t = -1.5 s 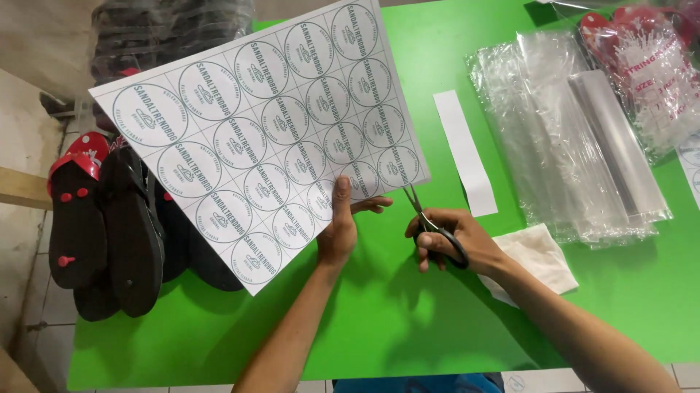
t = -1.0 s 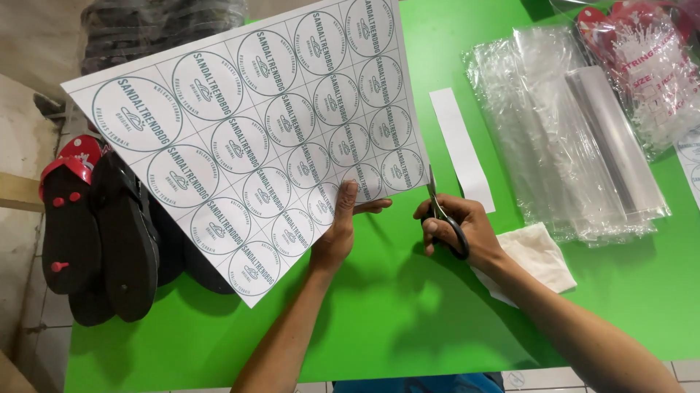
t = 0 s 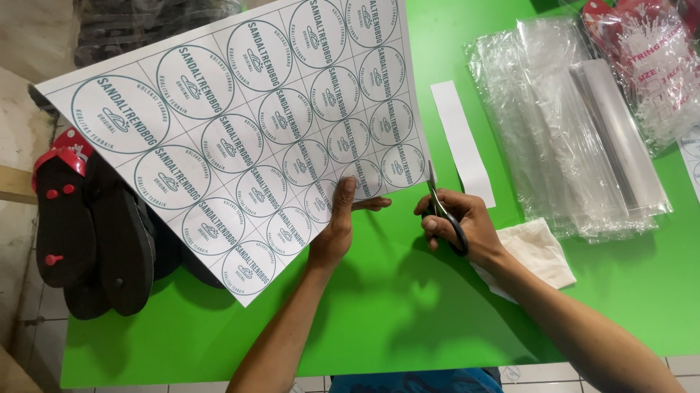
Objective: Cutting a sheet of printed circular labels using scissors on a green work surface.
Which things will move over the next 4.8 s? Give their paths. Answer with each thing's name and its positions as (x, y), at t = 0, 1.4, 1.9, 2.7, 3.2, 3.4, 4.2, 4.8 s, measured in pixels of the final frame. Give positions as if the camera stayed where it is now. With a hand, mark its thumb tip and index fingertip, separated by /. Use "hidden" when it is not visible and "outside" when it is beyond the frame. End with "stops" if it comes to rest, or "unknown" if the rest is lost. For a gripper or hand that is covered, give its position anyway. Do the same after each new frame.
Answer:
sheet of printed circular labels: (284, 131) (283, 132) (286, 131) (290, 129) (290, 129) (292, 129) (280, 134) (306, 136)
black-handled scissors: (441, 212) (440, 211) (442, 211) (446, 210) (446, 210) (447, 210) (436, 198) (454, 211)
left hand: (348, 183)/(375, 187) (347, 180)/(372, 182) (350, 180)/(374, 182) (355, 174)/(383, 179) (357, 176)/(381, 181) (356, 179)/(381, 188) (347, 178)/(371, 183) (367, 184)/(388, 186)
right hand: (422, 221)/(418, 210) (421, 221)/(417, 211) (422, 220)/(418, 211) (425, 219)/(425, 213) (426, 218)/(428, 214) (426, 219)/(429, 215) (415, 206)/(418, 204) (432, 217)/(436, 216)

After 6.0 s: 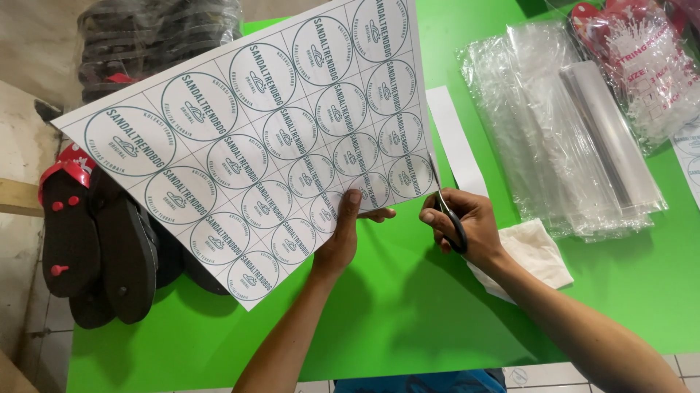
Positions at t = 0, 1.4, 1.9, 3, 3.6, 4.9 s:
black-handled scissors: (444, 205) (445, 196) (440, 192) (441, 186) (443, 181) (436, 177)
right hand: (423, 213)/(427, 211) (424, 204)/(424, 200) (419, 200)/(422, 199) (420, 194)/(423, 195) (421, 191)/(424, 189) (413, 187)/(418, 186)

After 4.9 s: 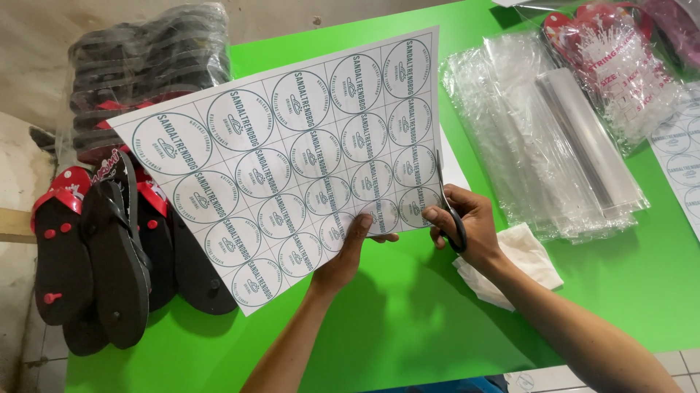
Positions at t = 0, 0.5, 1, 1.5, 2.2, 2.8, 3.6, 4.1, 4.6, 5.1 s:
sheet of printed circular labels: (312, 168) (314, 167) (315, 170) (334, 171) (340, 176) (339, 175) (337, 171) (335, 173) (347, 177) (352, 180)
black-handled scissors: (446, 202) (447, 202) (446, 197) (462, 212) (464, 211) (463, 209) (463, 197) (461, 197) (469, 205) (474, 205)
left hand: (368, 212)/(387, 217) (368, 213)/(387, 217) (373, 213)/(391, 215) (387, 219)/(407, 227) (389, 222)/(412, 229) (388, 221)/(410, 230) (386, 218)/(409, 224) (384, 217)/(410, 226) (389, 225)/(411, 230) (386, 226)/(410, 234)
right hand: (423, 210)/(428, 209) (426, 209)/(429, 209) (421, 203)/(425, 203) (437, 214)/(442, 219) (439, 214)/(443, 215) (441, 213)/(444, 215) (437, 200)/(441, 201) (436, 200)/(440, 202) (440, 205)/(445, 209) (441, 206)/(445, 211)

